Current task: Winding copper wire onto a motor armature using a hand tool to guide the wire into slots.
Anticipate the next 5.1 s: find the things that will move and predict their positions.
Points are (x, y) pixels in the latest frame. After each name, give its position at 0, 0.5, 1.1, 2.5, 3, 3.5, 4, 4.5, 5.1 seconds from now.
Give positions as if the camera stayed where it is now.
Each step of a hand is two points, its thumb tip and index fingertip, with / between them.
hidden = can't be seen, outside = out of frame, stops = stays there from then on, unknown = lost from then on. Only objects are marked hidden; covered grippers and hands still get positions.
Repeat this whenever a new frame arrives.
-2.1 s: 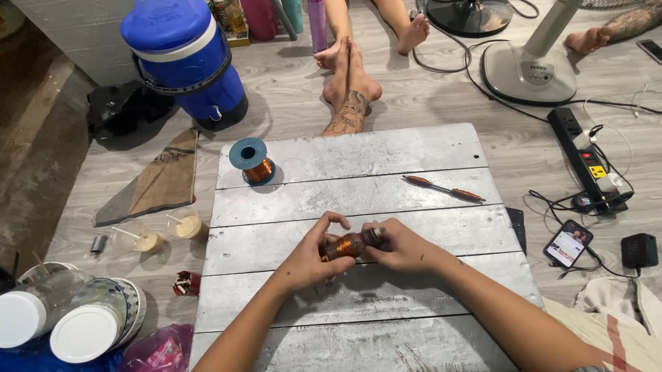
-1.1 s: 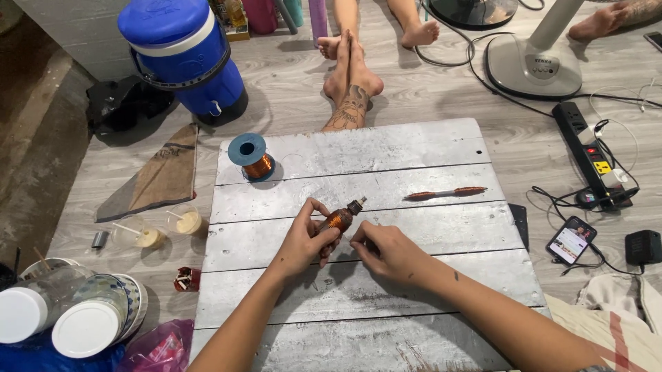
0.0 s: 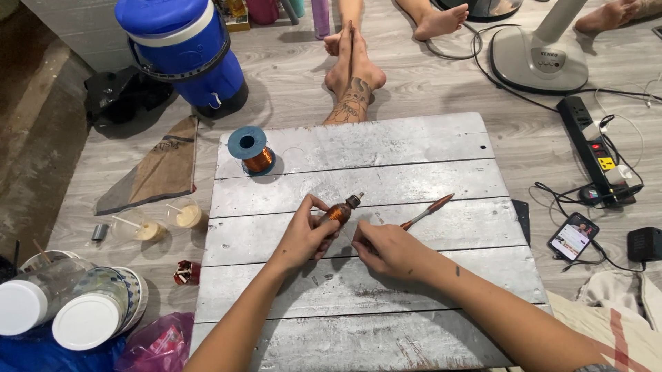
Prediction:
motor armature with copper windings: (337, 215) (346, 236) (355, 267) (299, 189) (261, 178) (262, 179) (265, 177) (254, 173) (263, 178)
pen-like tool wrapped in copper wire: (427, 212) (427, 212) (427, 212) (406, 204) (400, 194) (404, 201) (405, 194) (410, 198) (420, 179)
left hand: (335, 224)/(326, 209) (338, 247)/(334, 222) (347, 277)/(344, 249) (306, 184)/(309, 193) (263, 170)/(270, 178) (263, 171)/(272, 174) (268, 170)/(275, 175) (254, 169)/(263, 174) (266, 171)/(270, 181)
right hand: (355, 250)/(360, 248) (364, 246)/(366, 245) (361, 235)/(365, 238) (377, 215)/(372, 200) (384, 195)/(377, 186) (383, 203)/(377, 192) (390, 188)/(382, 183) (389, 200)/(386, 194) (405, 174)/(400, 171)

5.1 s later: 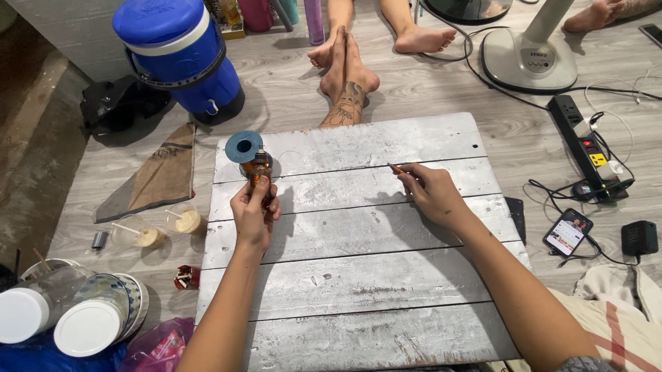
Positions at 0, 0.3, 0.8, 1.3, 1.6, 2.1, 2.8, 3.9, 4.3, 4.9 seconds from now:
motor armature with copper windings: (261, 181) (270, 183) (263, 183) (180, 173) (124, 192) (121, 226) (282, 184) (362, 261) (338, 221) (354, 257)
pen-like tool wrapped in copper wire: (416, 180) (424, 174) (427, 171) (447, 168) (477, 164) (476, 170) (440, 180) (456, 192) stops
left hand: (263, 174)/(268, 184) (277, 178)/(279, 188) (267, 173)/(270, 183) (174, 164)/(186, 170) (116, 184)/(129, 180) (117, 218)/(126, 214) (289, 190)/(295, 190) (347, 266)/(350, 234) (329, 224)/(320, 201) (346, 259)/(343, 236)
right hand: (401, 175)/(396, 172) (409, 165)/(410, 164) (410, 172)/(419, 165) (433, 173)/(430, 162) (463, 167)/(458, 154) (469, 168)/(469, 158) (423, 181)/(429, 160) (364, 211)/(362, 211) (356, 242)/(354, 237) (363, 239)/(366, 237)

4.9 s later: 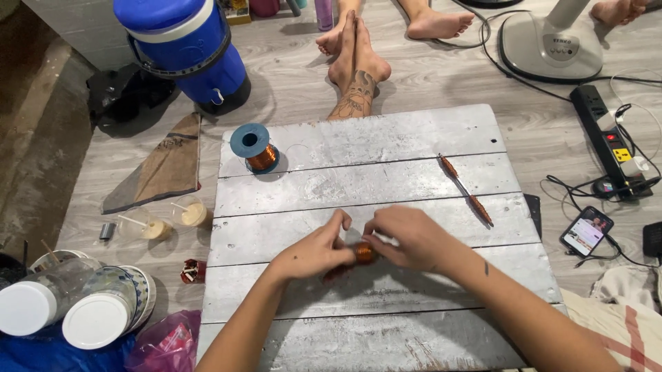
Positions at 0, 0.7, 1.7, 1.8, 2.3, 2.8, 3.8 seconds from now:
motor armature with copper windings: (359, 253) (362, 270) (366, 267) (358, 250) (355, 236) (358, 273) (345, 214)
left hand: (351, 255)/(349, 231) (344, 270)/(349, 244) (355, 268)/(351, 243) (355, 249)/(348, 231) (345, 239)/(339, 213) (346, 273)/(348, 250) (342, 224)/(347, 202)
right hand: (369, 235)/(372, 234) (372, 237)/(371, 236) (370, 245)/(373, 241) (372, 248)/(371, 242) (360, 249)/(372, 255) (366, 253)/(372, 250) (363, 237)/(360, 234)

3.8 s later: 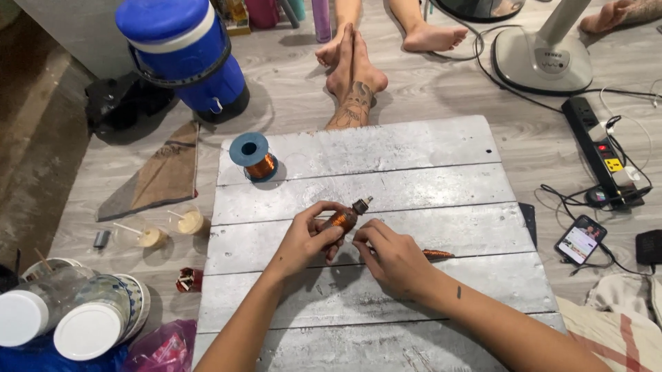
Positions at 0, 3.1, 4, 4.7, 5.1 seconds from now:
motor armature with copper windings: (341, 221) (293, 188) (337, 242) (321, 206) (311, 196)
left hand: (338, 231)/(344, 210) (299, 191)/(305, 189) (328, 251)/(333, 221) (318, 218)/(303, 200) (307, 208)/(288, 190)
right hand: (359, 244)/(356, 240) outside/(567, 370) (352, 242)/(359, 247) (347, 228)/(334, 224) (350, 225)/(334, 227)

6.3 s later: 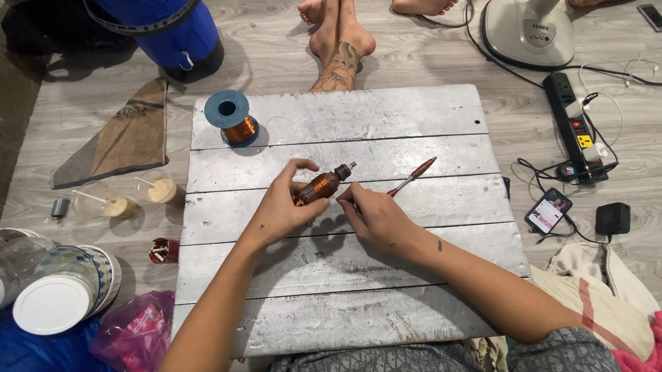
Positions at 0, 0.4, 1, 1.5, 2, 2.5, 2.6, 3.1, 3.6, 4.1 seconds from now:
motor armature with copper windings: (322, 187) (325, 188) (328, 183) (315, 181) (268, 155) (238, 139) (237, 140) (212, 144) (137, 140) (138, 140)
pen-like tool wrapped in copper wire: (408, 181) (408, 181) (408, 181) (408, 181) (384, 176) (400, 178) (400, 180) (417, 171) (439, 150) (451, 152)
left hand: (325, 204)/(317, 170) (335, 203)/(328, 189) (330, 186)/(337, 190) (330, 189)/(326, 193) (275, 149)/(285, 157) (244, 140)/(256, 146) (243, 139)/(256, 144) (213, 132)/(229, 138) (122, 125)/(149, 129) (125, 125)/(146, 134)
right hand: (342, 206)/(342, 206) (341, 205)/(340, 206) (340, 198)/(341, 202) (344, 199)/(342, 197) (359, 178)/(356, 169) (376, 179)/(367, 166) (374, 182)/(365, 167) (386, 171)/(380, 155) (417, 144)/(413, 134) (423, 141)/(423, 131)

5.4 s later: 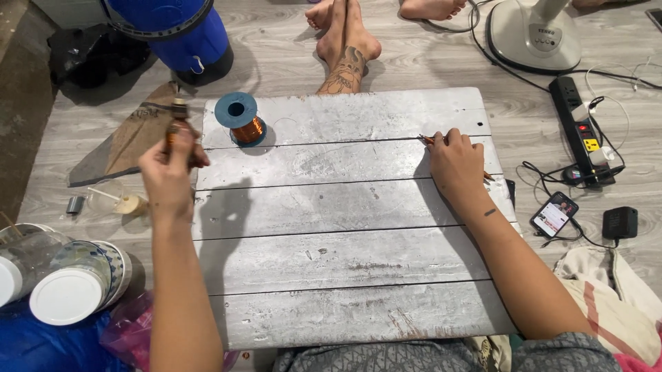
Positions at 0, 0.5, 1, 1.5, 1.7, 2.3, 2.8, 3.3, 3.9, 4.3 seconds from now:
motor armature with copper windings: (181, 136) (286, 162) (302, 175) (328, 215) (312, 192) (326, 211) (315, 181) (323, 193) (318, 190) (327, 190)
left hand: (185, 128)/(199, 139) (298, 162)/(297, 182) (286, 172)/(313, 171) (322, 211)/(321, 194) (315, 190)/(304, 177) (317, 211)/(319, 193) (301, 176)/(301, 158) (319, 190)/(317, 176) (320, 211)/(312, 184) (330, 208)/(324, 184)
right hand: (432, 144)/(437, 133) (325, 197)/(322, 172) (330, 191)/(333, 197) (331, 185)/(334, 185) (327, 200)/(328, 199) (331, 183)/(333, 180) (338, 196)/(337, 196) (334, 191)/(335, 187) (333, 201)/(339, 201) (339, 197)/(352, 204)

